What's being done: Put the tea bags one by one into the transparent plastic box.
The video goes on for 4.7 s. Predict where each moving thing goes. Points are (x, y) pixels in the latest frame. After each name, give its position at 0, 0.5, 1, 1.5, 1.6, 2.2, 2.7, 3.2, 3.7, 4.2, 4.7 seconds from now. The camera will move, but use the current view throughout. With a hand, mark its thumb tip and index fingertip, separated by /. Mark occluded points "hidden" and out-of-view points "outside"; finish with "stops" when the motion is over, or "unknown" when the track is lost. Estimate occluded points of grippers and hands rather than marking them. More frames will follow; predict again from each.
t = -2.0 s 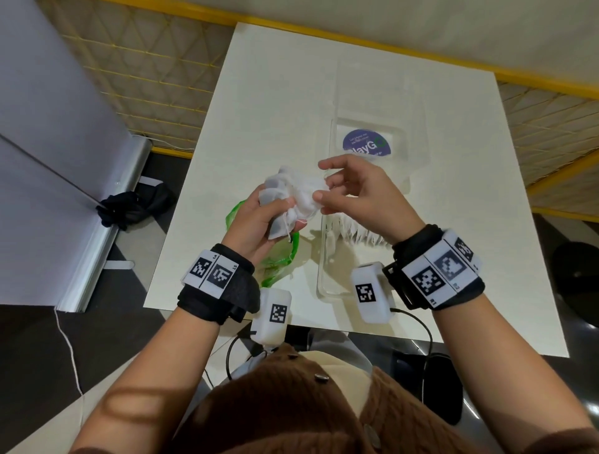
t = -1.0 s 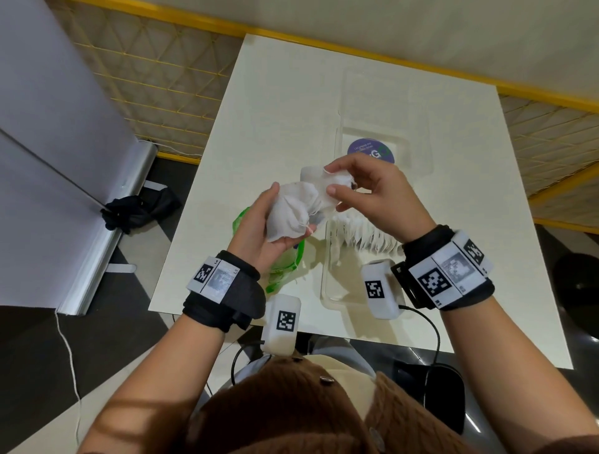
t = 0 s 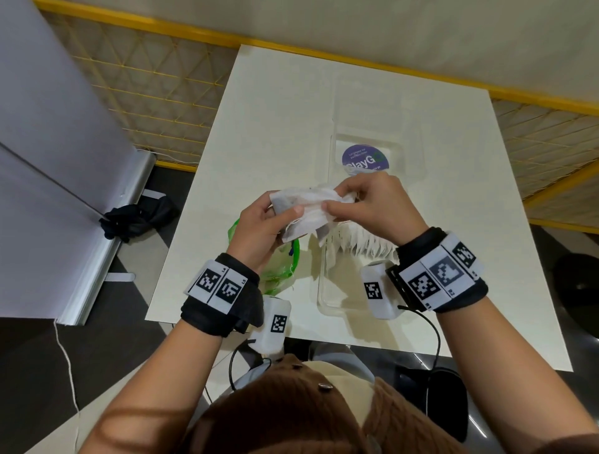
bunch of white tea bags: (307, 209) (316, 221) (310, 229) (314, 265) (313, 255) (328, 227) (316, 202) (313, 204) (308, 203) (303, 195) (308, 194)
left hand: (300, 210)/(297, 196) (323, 216)/(326, 212) (299, 201)/(297, 175) (318, 247)/(336, 204) (314, 237)/(324, 191) (329, 216)/(338, 213) (322, 205)/(322, 201) (315, 209)/(318, 204) (314, 184)/(318, 197) (311, 191)/(312, 189) (312, 185)/(312, 187)
right hand: (325, 205)/(331, 204) (317, 211)/(320, 203) (320, 217)/(313, 212) (318, 256)/(310, 249) (321, 244)/(314, 236) (330, 215)/(321, 213) (324, 213)/(330, 189) (337, 185)/(334, 190) (310, 217)/(324, 200) (307, 210)/(308, 216) (314, 203)/(308, 204)

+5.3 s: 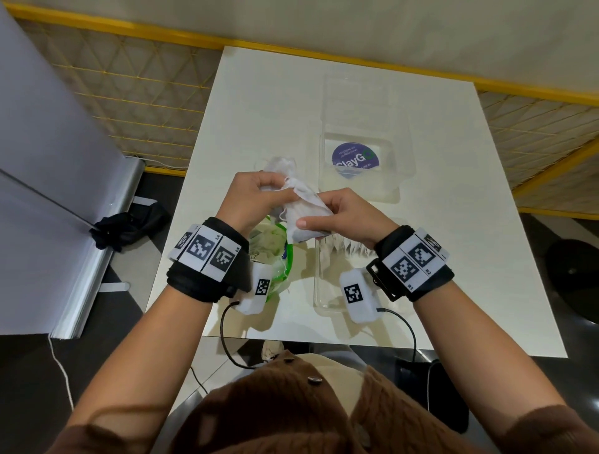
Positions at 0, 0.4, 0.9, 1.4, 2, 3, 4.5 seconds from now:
bunch of white tea bags: (299, 203) (303, 206) (309, 197) (314, 197) (306, 191) (287, 202) (287, 202)
white tea bag: hidden hidden hidden hidden hidden (356, 250) (338, 256)
left hand: (297, 194)/(295, 190) (304, 197)/(299, 194) (286, 156)/(317, 189) (318, 196)/(322, 194) (300, 193)/(303, 187) (297, 195)/(300, 189) (292, 197)/(282, 175)
right hand: (297, 223)/(298, 219) (301, 223)/(309, 218) (334, 188)/(324, 177) (349, 161)/(329, 168) (333, 188)/(326, 180) (369, 246)/(365, 242) (351, 246)/(341, 240)

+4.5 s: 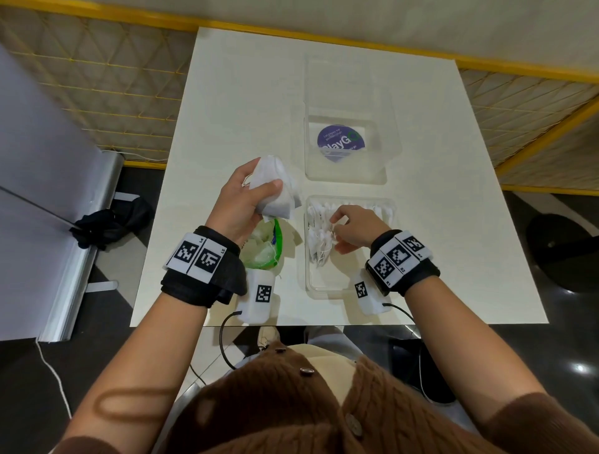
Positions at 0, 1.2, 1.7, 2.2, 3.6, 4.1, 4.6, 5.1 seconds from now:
bunch of white tea bags: (273, 185) (299, 194) (290, 207) (304, 195) (326, 202) (328, 197) (330, 205) (353, 221)
left hand: (277, 180)/(266, 158) (293, 172)/(299, 157) (291, 170)/(293, 164) (303, 171)/(301, 167) (326, 191)/(334, 187) (321, 200)/(321, 170) (323, 199)/(320, 192) (334, 211)/(337, 199)
right hand: (340, 228)/(330, 222) (305, 194)/(311, 167) (305, 209)/(282, 195) (311, 218)/(288, 196) (333, 202)/(345, 201) (341, 193)/(338, 178) (354, 191)/(341, 177) (378, 208)/(370, 206)

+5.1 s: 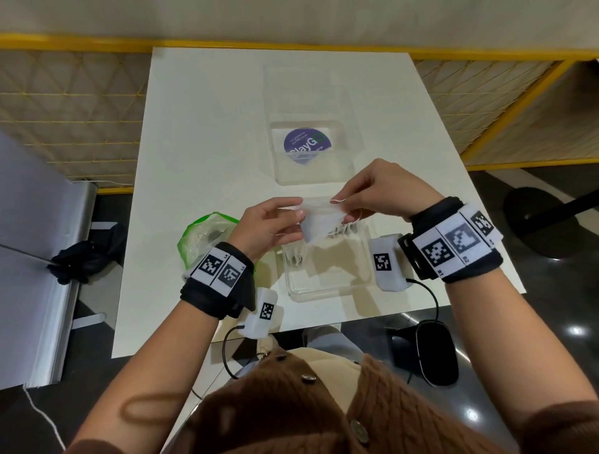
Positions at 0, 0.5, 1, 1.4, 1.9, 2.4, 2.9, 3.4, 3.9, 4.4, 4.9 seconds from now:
bunch of white tea bags: (320, 220) (317, 243) (301, 243) (306, 246) hidden hidden hidden hidden hidden hidden hidden
left hand: (301, 213)/(302, 201) (291, 227)/(287, 215) (293, 249)/(286, 222) (302, 257)/(293, 222) (284, 259)/(280, 220) (285, 261)/(276, 228) (287, 260)/(276, 234) (290, 261)/(275, 232) (289, 259)/(282, 249) (292, 257)/(277, 249) (199, 248)/(200, 234)
right hand: (341, 205)/(334, 204) (329, 230)/(331, 236) (312, 251)/(306, 222) (329, 262)/(327, 253) (318, 282)/(307, 267) (311, 271)/(306, 272) (306, 281)/(291, 280) (329, 264)/(335, 252) (309, 260)/(314, 238) (317, 265)/(323, 239) (254, 219)/(246, 216)

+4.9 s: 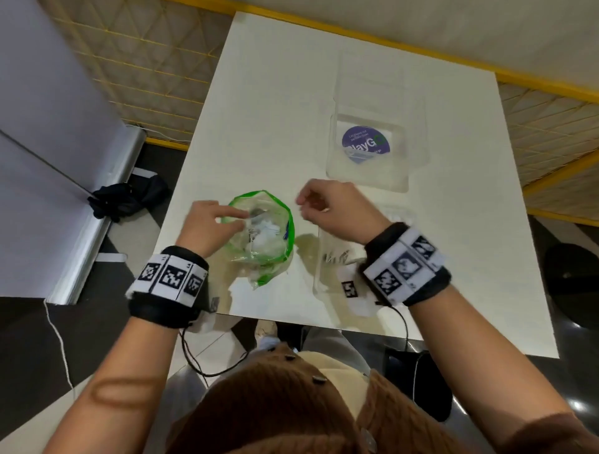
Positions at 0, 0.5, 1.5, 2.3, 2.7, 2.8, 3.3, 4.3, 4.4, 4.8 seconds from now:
green and clear plastic bag: (261, 234) (254, 242) (262, 252) (263, 253) (243, 241) stops
tangled bunch of white tea bags: (263, 233) (249, 238) (257, 231) (259, 230) (283, 202) (281, 203) (275, 164) (243, 130) (243, 128) (267, 107)
left hand: (244, 222)/(248, 209) (234, 252)/(237, 219) (242, 251)/(243, 215) (246, 250)/(245, 213) (227, 205)/(235, 186) (228, 180)/(232, 164) (228, 152)/(271, 178) (261, 227)/(257, 162) (274, 238)/(262, 168) (282, 201)/(287, 194)
right hand: (308, 209)/(300, 204) (243, 246)/(251, 238) (258, 232)/(250, 217) (255, 231)/(257, 226) (276, 209)/(273, 202) (273, 211)/(270, 203) (262, 162)/(261, 154) (228, 121)/(227, 114) (230, 117)/(229, 112) (253, 95)/(250, 84)

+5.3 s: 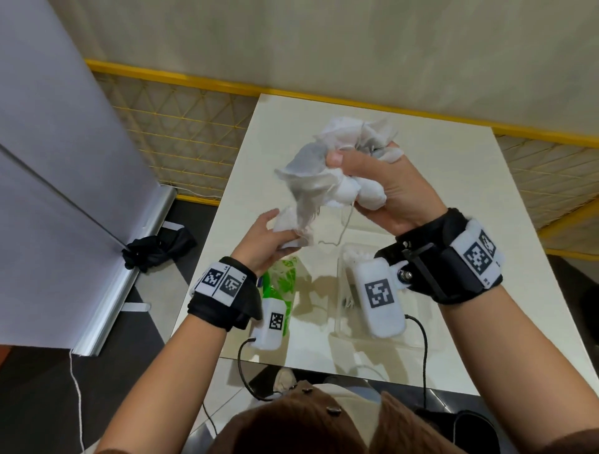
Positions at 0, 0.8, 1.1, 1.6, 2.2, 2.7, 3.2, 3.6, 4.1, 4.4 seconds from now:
tangled bunch of white tea bags: (332, 170) (390, 233) (410, 234) (401, 245) (373, 235) (352, 228) (321, 216) (326, 211) (328, 217) (344, 231)
white tea bag: hidden hidden hidden hidden hidden (362, 196) (375, 188) (407, 188) (407, 204) (405, 226)
left hand: (298, 236)/(292, 216) (364, 264)/(355, 236) (358, 255)/(378, 252) (393, 231)/(409, 243) (366, 225)/(383, 225) (353, 236)/(357, 229) (326, 215)/(325, 203) (329, 216)/(327, 200) (322, 217)/(327, 213) (337, 230)/(342, 235)
right hand: (328, 162)/(324, 153) (388, 223)/(381, 215) (416, 225)/(409, 219) (393, 236)/(391, 226) (373, 214)/(361, 200) (371, 192)/(339, 199) (372, 194)/(377, 190) (408, 190)/(403, 161) (412, 193)/(393, 187) (414, 205)/(394, 208)

